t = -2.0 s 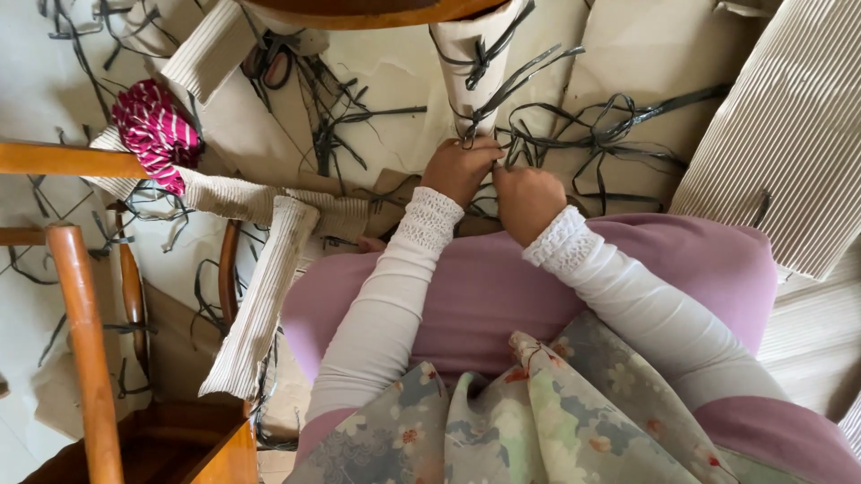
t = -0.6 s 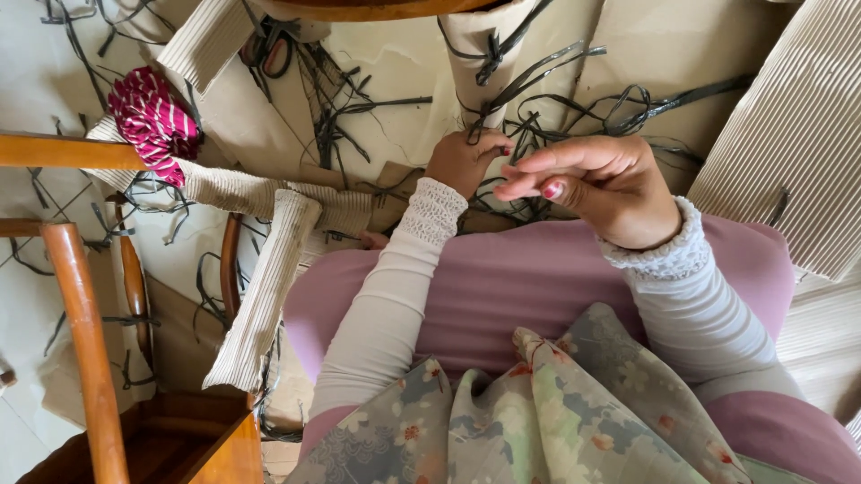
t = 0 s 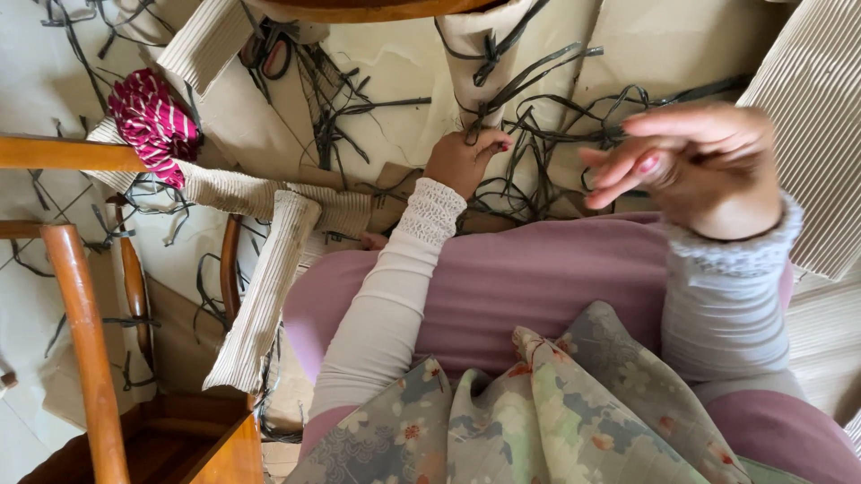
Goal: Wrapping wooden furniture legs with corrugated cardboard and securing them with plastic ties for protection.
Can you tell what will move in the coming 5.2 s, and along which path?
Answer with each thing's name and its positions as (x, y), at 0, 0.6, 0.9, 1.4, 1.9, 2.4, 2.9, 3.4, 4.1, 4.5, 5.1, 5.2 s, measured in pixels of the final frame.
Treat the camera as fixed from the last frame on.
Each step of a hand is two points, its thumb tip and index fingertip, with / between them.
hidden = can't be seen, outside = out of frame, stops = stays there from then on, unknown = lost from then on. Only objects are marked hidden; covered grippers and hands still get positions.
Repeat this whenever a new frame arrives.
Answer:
short black plastic tie: (482, 138) (496, 138) (488, 136) (486, 136) (482, 140) (486, 151) (488, 135) (492, 138) (492, 138) (503, 136) stops
left hand: (500, 144)/(509, 143) (496, 140)/(505, 133) (486, 135)/(497, 127) (479, 138)/(481, 133) (466, 144)/(455, 115) (481, 164)/(488, 168) (464, 141)/(470, 142) (480, 148)/(484, 147) (466, 169)/(473, 176) (496, 153)/(512, 159) (502, 143)/(511, 128) (503, 143)/(511, 130)
right hand: (628, 167)/(625, 126) (503, 145)/(508, 130) (498, 143)/(503, 143) (495, 143)/(487, 146) (498, 142)/(490, 148) (498, 146)/(496, 141) (525, 114)/(513, 109) (510, 126)/(504, 118) (521, 123)/(514, 123) (521, 129)/(518, 129) (515, 148)/(515, 142) (520, 145)/(513, 141)

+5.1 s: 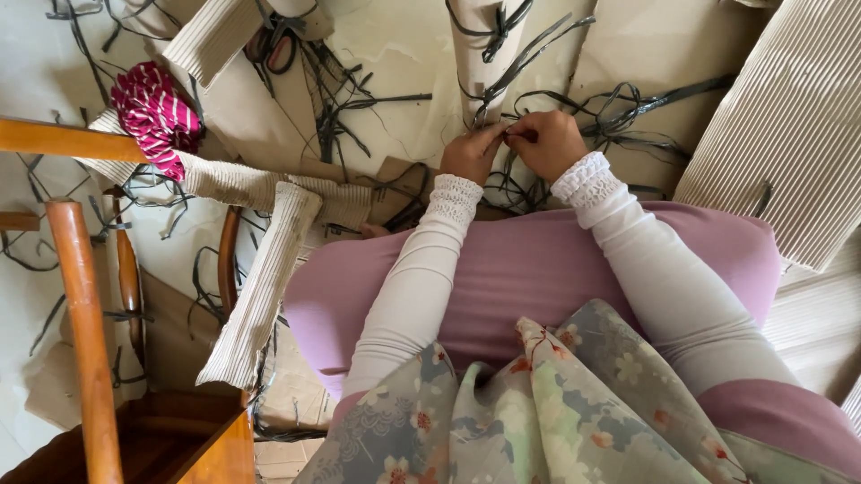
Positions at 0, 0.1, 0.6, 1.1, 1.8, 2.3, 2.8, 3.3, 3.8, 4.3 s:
short black plastic tie: (502, 128) (501, 128) (495, 131) (480, 134) (480, 133) (484, 135) (490, 129) (474, 119) stops
left hand: (496, 136)/(505, 121) (497, 134)/(505, 123) (493, 134)/(492, 127) (474, 135)/(472, 131) (483, 141)/(455, 124) (487, 142)/(457, 135) (480, 143)/(449, 139) (473, 181)/(461, 163) (477, 207)/(465, 201) (432, 211)/(418, 198)
right hand: (509, 139)/(509, 133) (514, 135)/(507, 131) (501, 130)/(502, 129) (495, 130)/(488, 136) (497, 132)/(491, 139) (495, 140)/(492, 134) (512, 112)/(509, 116) (508, 161)/(517, 129) (479, 137)/(502, 106) (445, 179)/(434, 171)

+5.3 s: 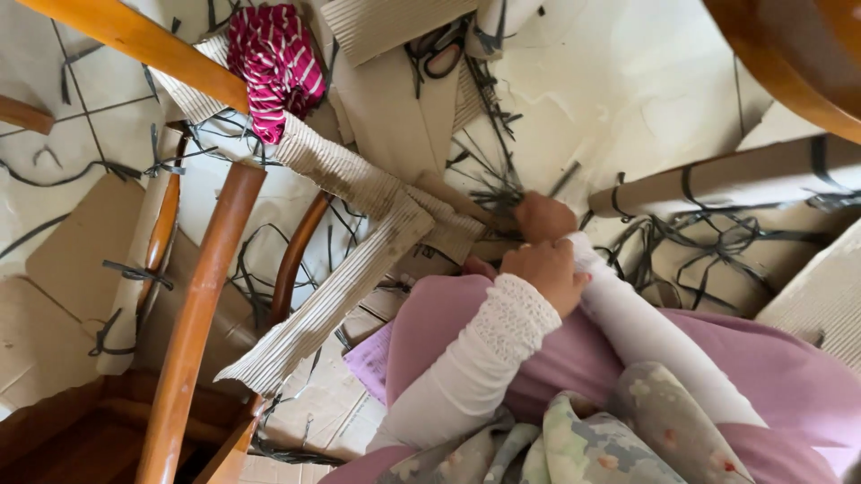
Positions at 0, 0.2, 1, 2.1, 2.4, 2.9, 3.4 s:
bunch of black plastic ties: (503, 192) (550, 203) (744, 246) (854, 287) (662, 282) (709, 305) (709, 305)
left hand: (585, 277)/(562, 262) (585, 259)/(566, 242) (663, 254)/(653, 251) (646, 256)/(642, 260) (662, 255)/(663, 256) (669, 264)/(671, 269) (588, 288)/(576, 266)
right hand: (523, 204)/(531, 212) (560, 229)/(570, 233) (742, 243)/(737, 248) (838, 260)/(803, 242) (650, 298)/(631, 278) (701, 268)/(728, 226) (750, 215)/(731, 215)

